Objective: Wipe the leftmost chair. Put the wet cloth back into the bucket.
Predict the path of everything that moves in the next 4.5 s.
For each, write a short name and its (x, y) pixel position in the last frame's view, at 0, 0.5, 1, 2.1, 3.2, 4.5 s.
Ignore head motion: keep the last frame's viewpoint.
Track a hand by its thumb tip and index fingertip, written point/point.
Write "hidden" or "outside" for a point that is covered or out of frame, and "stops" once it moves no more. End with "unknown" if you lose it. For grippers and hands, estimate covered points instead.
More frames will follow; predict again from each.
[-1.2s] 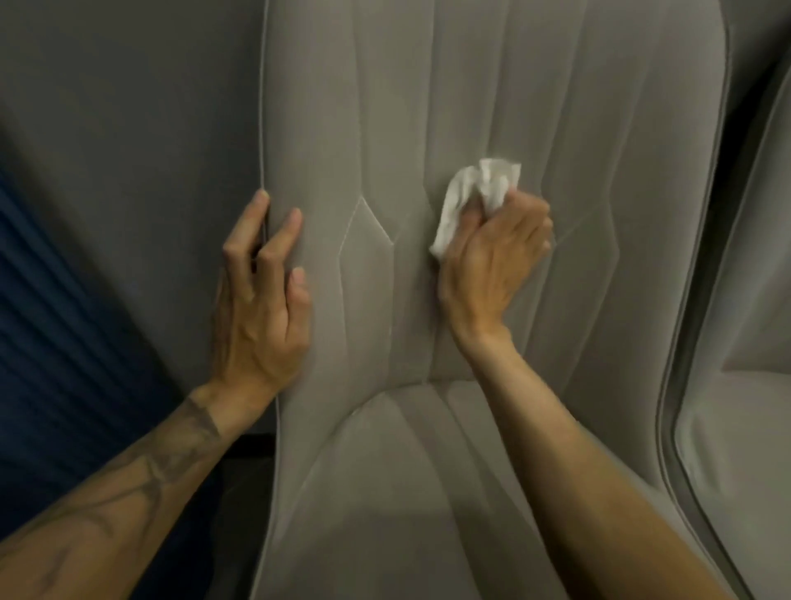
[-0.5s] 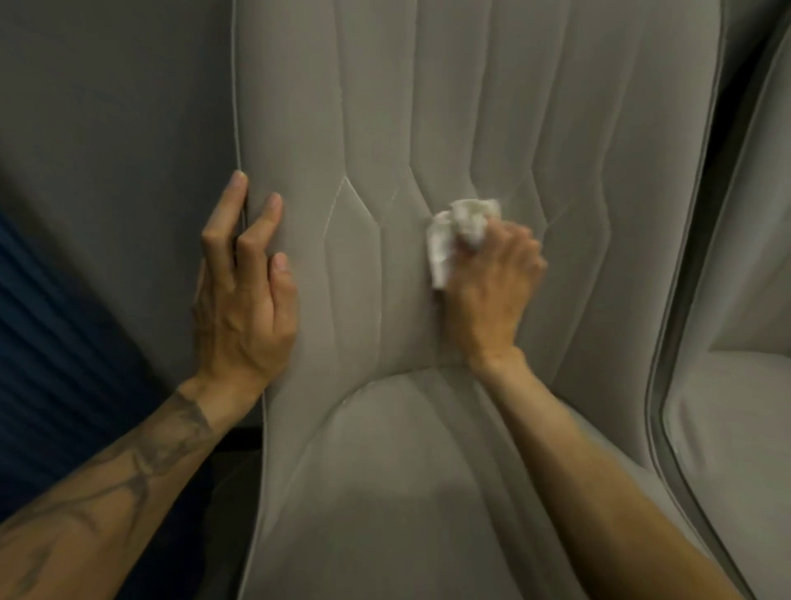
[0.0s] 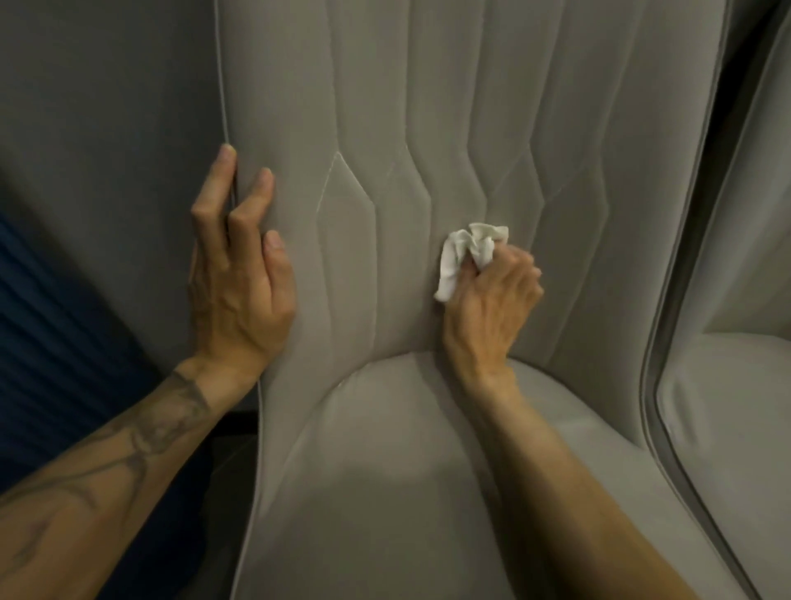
white cloth: (468, 254) (356, 282) (391, 344) (225, 586) hidden hidden
left hand: (258, 225)/(248, 173) (261, 227)/(252, 173) (263, 226)/(256, 173) (188, 599)/(199, 553) unknown
right hand: (478, 256)/(498, 250) (367, 290)/(383, 286) (405, 343)/(410, 329) (233, 576)/(251, 546) unknown

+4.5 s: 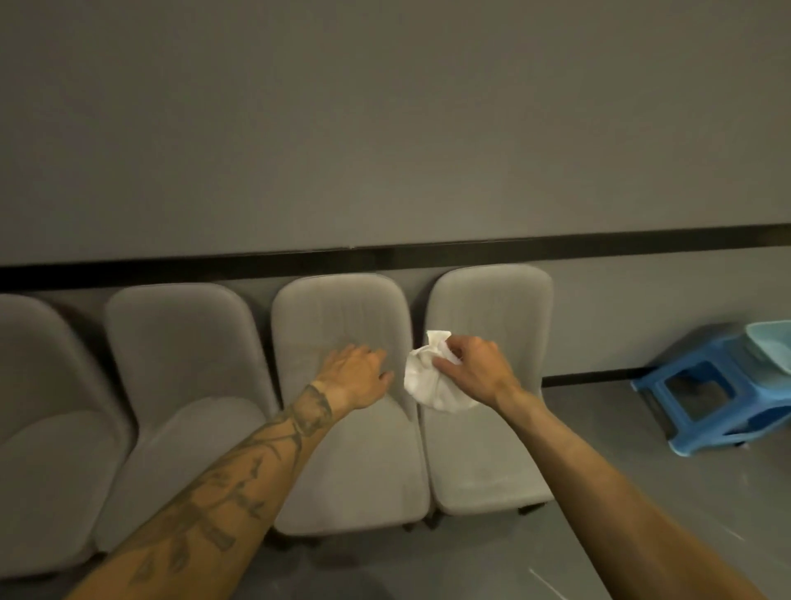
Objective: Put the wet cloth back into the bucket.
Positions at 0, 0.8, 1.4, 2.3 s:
white cloth: (434, 374) (759, 303) outside outside
left hand: (390, 371)/(381, 358) (718, 305)/(690, 299) outside outside/(788, 307)
right hand: (433, 356)/(444, 359) (764, 287)/(761, 289) outside outside

